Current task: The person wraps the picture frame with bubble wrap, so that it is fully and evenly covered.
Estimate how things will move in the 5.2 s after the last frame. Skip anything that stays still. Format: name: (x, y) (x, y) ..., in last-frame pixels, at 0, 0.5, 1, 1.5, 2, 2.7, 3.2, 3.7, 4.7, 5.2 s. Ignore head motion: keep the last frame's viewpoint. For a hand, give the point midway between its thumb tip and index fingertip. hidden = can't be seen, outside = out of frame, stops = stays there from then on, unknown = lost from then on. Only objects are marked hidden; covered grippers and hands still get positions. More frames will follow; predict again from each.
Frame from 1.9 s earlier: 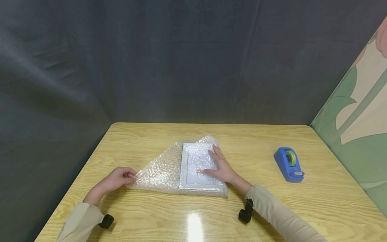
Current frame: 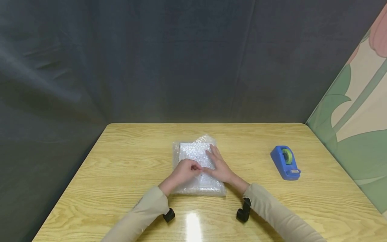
left hand: (206, 172) (208, 180) (196, 164) (183, 161) (190, 160) (190, 163) (193, 163) stops

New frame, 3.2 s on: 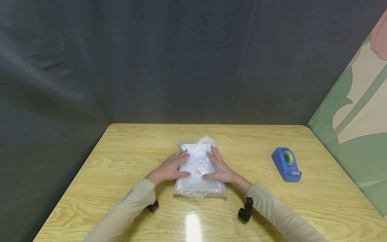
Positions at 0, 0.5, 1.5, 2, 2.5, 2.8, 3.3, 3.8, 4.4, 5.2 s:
strip of clear tape: hidden hidden hidden hidden hidden hidden hidden hidden (295, 167) (301, 179)

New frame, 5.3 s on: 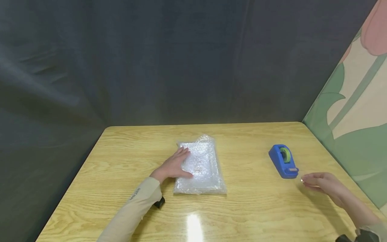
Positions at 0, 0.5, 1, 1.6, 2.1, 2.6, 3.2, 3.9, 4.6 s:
strip of clear tape: (299, 177) (300, 183) (296, 182) (298, 175) (295, 172) (294, 173) (295, 174) (249, 158) (201, 157)
right hand: (308, 180) (308, 191) (303, 194) (305, 176) (301, 174) (299, 174) (300, 175) (254, 158) (206, 155)

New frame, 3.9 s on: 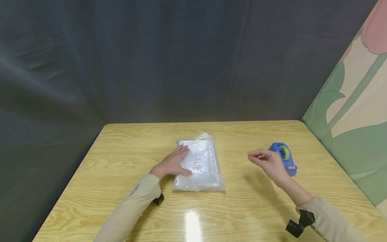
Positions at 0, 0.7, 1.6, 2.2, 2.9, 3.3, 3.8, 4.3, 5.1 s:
strip of clear tape: (248, 156) (200, 155) (197, 156) (197, 159) stops
right hand: (253, 156) (205, 153) (201, 155) (201, 159) (202, 154) (199, 158) (201, 161) (200, 159) (217, 168)

